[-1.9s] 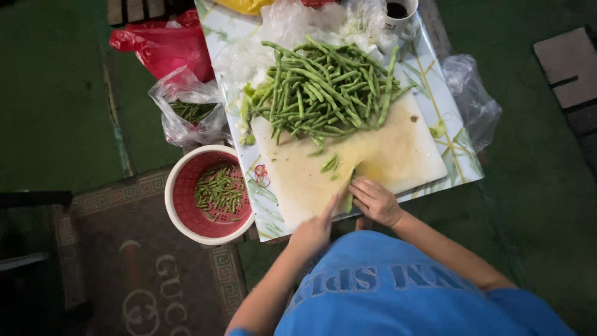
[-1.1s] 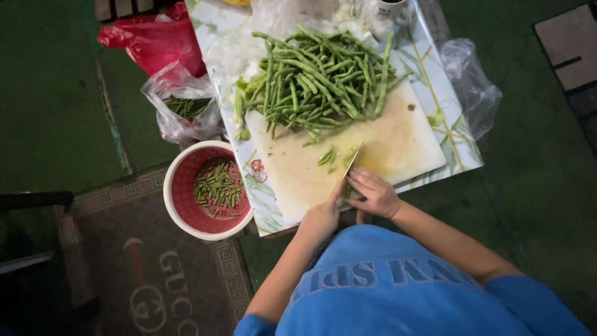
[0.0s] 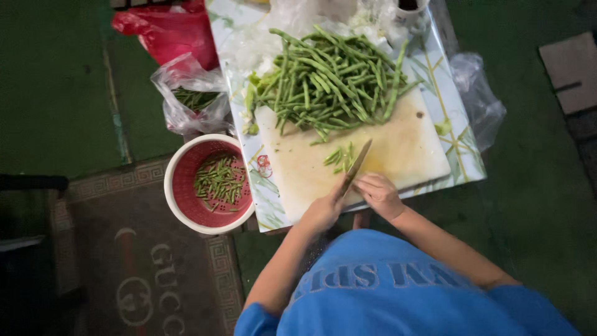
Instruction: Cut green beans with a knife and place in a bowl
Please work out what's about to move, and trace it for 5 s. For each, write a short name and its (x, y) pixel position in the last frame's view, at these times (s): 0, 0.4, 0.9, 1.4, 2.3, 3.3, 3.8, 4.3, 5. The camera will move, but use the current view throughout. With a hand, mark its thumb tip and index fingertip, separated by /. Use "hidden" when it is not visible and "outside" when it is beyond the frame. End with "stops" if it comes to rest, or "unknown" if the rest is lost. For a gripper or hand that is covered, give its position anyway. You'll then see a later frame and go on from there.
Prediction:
kitchen knife with yellow handle: (347, 181) (302, 176) (323, 196) (245, 222) (245, 178) (339, 179) (342, 175) (342, 174) (334, 195)
green bean: (342, 159) (332, 162) (332, 157) (224, 181) hidden hidden hidden hidden hidden
green bean: hidden hidden hidden hidden hidden (344, 184) (344, 189) (345, 180) (342, 169)
left hand: (343, 203)/(346, 177) (301, 205)/(304, 175) (326, 217)/(319, 189) (262, 228)/(245, 207) (257, 200)/(236, 179) (330, 210)/(336, 184) (332, 208)/(338, 182) (334, 206)/(339, 179) (328, 222)/(332, 196)
right hand: (354, 184)/(352, 180) (324, 171)/(337, 146) (329, 158)/(334, 144) (237, 171)/(227, 159) (304, 93)/(297, 90) (339, 197)/(340, 174) (342, 195)/(341, 181) (338, 200)/(342, 183) (349, 187)/(344, 183)

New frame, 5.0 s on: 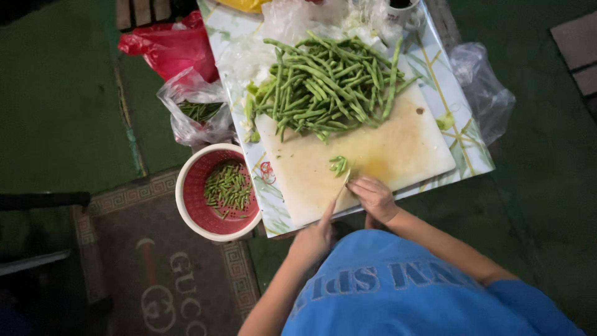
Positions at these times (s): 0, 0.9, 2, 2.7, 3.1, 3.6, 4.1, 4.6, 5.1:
kitchen knife with yellow handle: (337, 198) (304, 206) (321, 187) (339, 185) (339, 183) (332, 205) (206, 232) (322, 187) (334, 166)
white printed mug: (401, 8) (401, 8) (401, 8) (401, 8) (401, 8) (401, 8) (401, 8) (401, 8) outside
green bean: (343, 172) (302, 172) hidden hidden hidden hidden hidden hidden hidden
left hand: (331, 225)/(335, 199) (308, 226)/(296, 200) (315, 220)/(313, 192) (333, 215)/(336, 189) (334, 213)/(334, 188) (332, 221)/(325, 195) (222, 246)/(197, 236) (311, 228)/(318, 191) (318, 205)/(311, 186)
right hand: (351, 189)/(346, 185) (296, 180)/(294, 164) (342, 199)/(338, 189) (346, 191)/(344, 185) (347, 186)/(344, 184) (332, 176)/(334, 158) (262, 157)/(258, 149) (435, 10)/outside (402, 10)/(403, 15)

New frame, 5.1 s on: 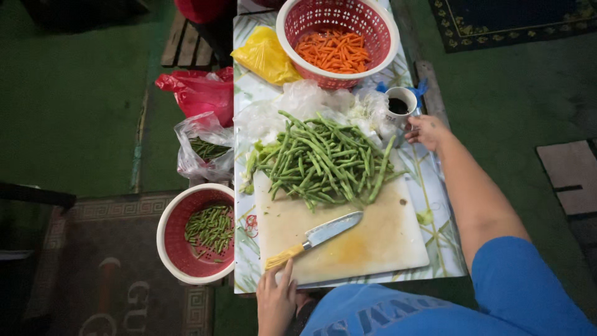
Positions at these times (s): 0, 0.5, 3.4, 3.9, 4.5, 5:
white printed mug: (399, 105) (450, 110) hidden hidden outside (448, 131)
left hand: (295, 279)/(292, 259) (287, 283)/(283, 266) (227, 248)/(221, 245) (232, 243)/(226, 239) (279, 254)/(277, 248) (309, 261)/(314, 244)
right hand: (406, 117)/(406, 120) (455, 128)/(457, 135) unknown

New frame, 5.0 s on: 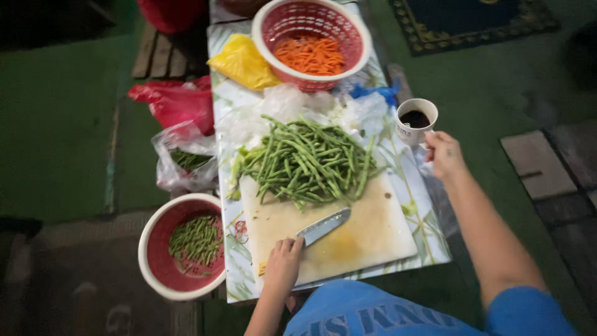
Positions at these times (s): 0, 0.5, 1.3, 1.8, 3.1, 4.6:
kitchen knife with yellow handle: (308, 236) (287, 257) (276, 256) (299, 266) (314, 260) (317, 254)
white printed mug: (415, 121) (381, 107) (375, 115) stops
green bean: hidden hidden (322, 246) (311, 268) (321, 275) (320, 270)
left hand: (299, 255)/(302, 239) (288, 281)/(280, 265) (275, 282)/(273, 263) (287, 288)/(298, 259) (303, 301)/(314, 259) (302, 296)/(312, 257)
right hand: (427, 132)/(428, 138) (387, 126)/(398, 124) (325, 255)/(319, 246) (312, 266)/(314, 250) (318, 272)/(320, 253) (322, 269)/(321, 255)

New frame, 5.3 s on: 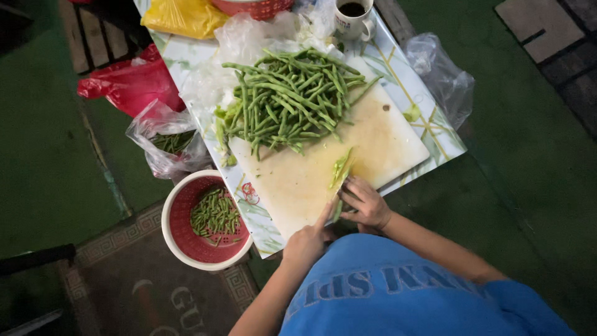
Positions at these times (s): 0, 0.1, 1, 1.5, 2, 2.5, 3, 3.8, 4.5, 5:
kitchen knife with yellow handle: (336, 194) (338, 190) (344, 182) (339, 189) (334, 201) (336, 188) (340, 185) (344, 185) (318, 205) (187, 259)
green bean: (340, 203) (341, 205) (344, 202) (345, 198) (344, 191) (345, 189) (346, 185) (347, 185) (324, 169) (186, 218)
left hand: (331, 237)/(334, 198) (334, 222)/(339, 186) (339, 207)/(344, 176) (331, 222)/(337, 189) (325, 236)/(332, 204) (329, 218)/(336, 189) (331, 216)/(339, 185) (335, 213)/(345, 184) (327, 222)/(317, 197) (207, 268)/(180, 258)
right hand: (335, 217)/(338, 193) (334, 223)/(338, 192) (332, 221)/(338, 192) (332, 218)/(341, 187) (337, 203)/(341, 187) (340, 204)/(345, 186) (345, 198)/(346, 187) (346, 195)/(345, 189) (317, 175)/(312, 164) (251, 125)/(248, 123)

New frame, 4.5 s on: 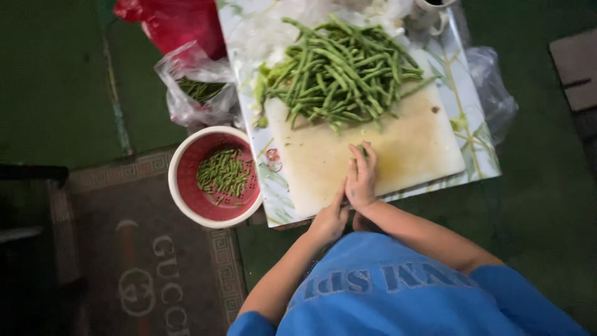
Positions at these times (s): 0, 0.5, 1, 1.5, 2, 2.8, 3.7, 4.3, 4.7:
kitchen knife with yellow handle: (343, 189) (200, 206) (239, 181) (356, 183) (364, 178) (371, 173) (355, 177) (373, 168) (364, 183)
green bean: (359, 154) (209, 166) hidden hidden hidden hidden hidden hidden hidden
green bean: hidden hidden hidden (371, 172) (373, 170) (373, 165) (358, 155) stops
green bean: hidden hidden hidden hidden hidden hidden (387, 163) (382, 196) (382, 189)
left hand: (349, 207)/(344, 180) (218, 221)/(193, 204) (252, 203)/(236, 178) (344, 212)/(356, 184) (355, 203)/(365, 174) (364, 199)/(368, 170) (350, 205)/(348, 178) (359, 200)/(372, 168) (348, 217)/(357, 189)
right hand: (351, 159)/(349, 146) (301, 88)/(299, 86) (366, 85)/(376, 81) (367, 189)/(366, 170) (366, 196)/(370, 174) (367, 185)/(368, 176) (383, 161)/(378, 158) (372, 188)/(369, 176) (375, 182)/(371, 173)

